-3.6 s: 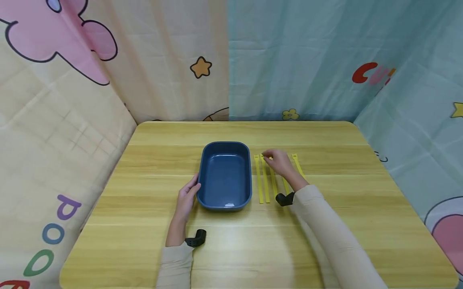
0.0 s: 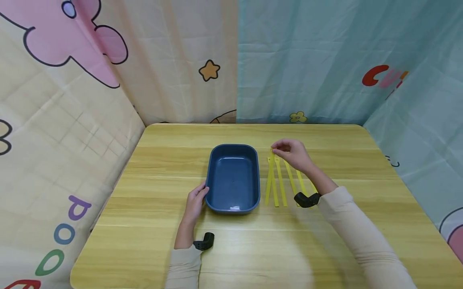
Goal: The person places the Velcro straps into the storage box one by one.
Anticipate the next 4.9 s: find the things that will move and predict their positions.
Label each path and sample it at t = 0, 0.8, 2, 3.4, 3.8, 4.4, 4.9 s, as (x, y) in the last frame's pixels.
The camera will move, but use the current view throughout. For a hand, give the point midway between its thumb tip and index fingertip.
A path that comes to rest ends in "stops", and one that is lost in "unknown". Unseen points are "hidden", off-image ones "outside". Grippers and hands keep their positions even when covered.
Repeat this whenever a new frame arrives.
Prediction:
yellow Velcro strap: (270, 177) (266, 165) (218, 181) (216, 183) stops
right hand: (271, 150) (272, 136) (223, 153) (219, 159) (220, 158) (229, 147) (254, 141)

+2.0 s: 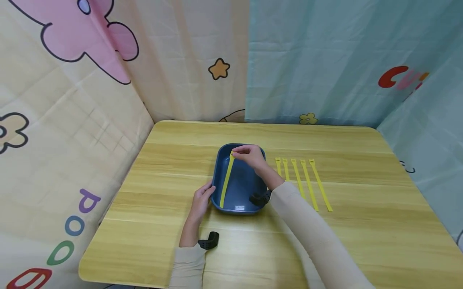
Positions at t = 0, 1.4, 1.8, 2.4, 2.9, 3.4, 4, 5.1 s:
right hand: (231, 153) (227, 158) (228, 157) (237, 147) (262, 141) (272, 145) (275, 155) (278, 156)

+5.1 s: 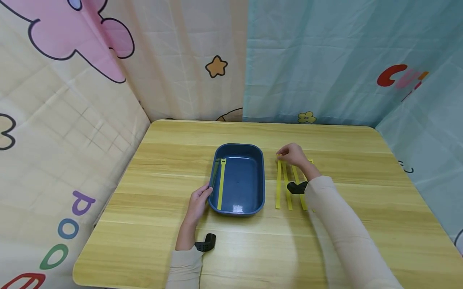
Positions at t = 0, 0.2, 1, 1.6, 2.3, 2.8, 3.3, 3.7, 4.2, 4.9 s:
yellow Velcro strap: (279, 183) (281, 181) (283, 178) (282, 175) (282, 168) (275, 170) (251, 181) (236, 186) (228, 185) (226, 184)
right hand: (277, 156) (280, 154) (280, 149) (277, 147) (277, 139) (271, 138) (251, 150) (238, 156) (231, 158) (229, 159)

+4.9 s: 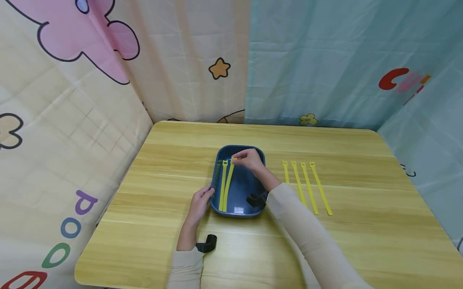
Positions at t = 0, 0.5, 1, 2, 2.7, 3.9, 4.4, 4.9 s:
right hand: (231, 160) (230, 160) (230, 160) (231, 161) (240, 153) (280, 152) (283, 159) (283, 162)

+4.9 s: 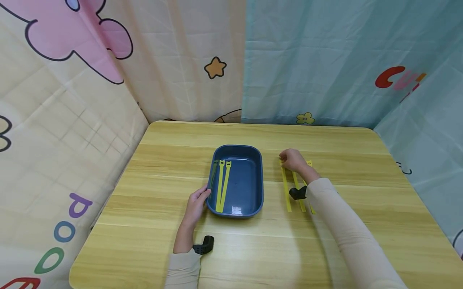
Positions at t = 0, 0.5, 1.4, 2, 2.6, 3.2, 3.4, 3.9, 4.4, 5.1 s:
yellow Velcro strap: (286, 186) (284, 186) (281, 183) (281, 182) (284, 181) (286, 181) (287, 182) hidden (270, 166) (233, 187)
right hand: (280, 161) (280, 161) (280, 162) (281, 161) (282, 156) (281, 153) (281, 153) (283, 153) (271, 145) (233, 171)

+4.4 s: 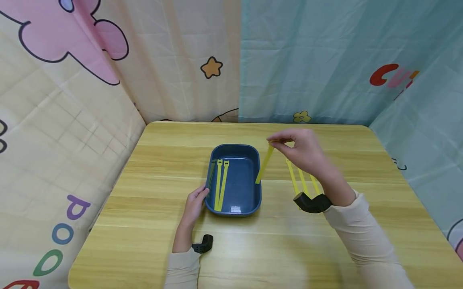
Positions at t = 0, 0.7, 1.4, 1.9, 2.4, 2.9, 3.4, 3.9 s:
yellow Velcro strap: (265, 163) (231, 186) (228, 186) stops
right hand: (268, 143) (231, 170) (229, 165) (227, 160) stops

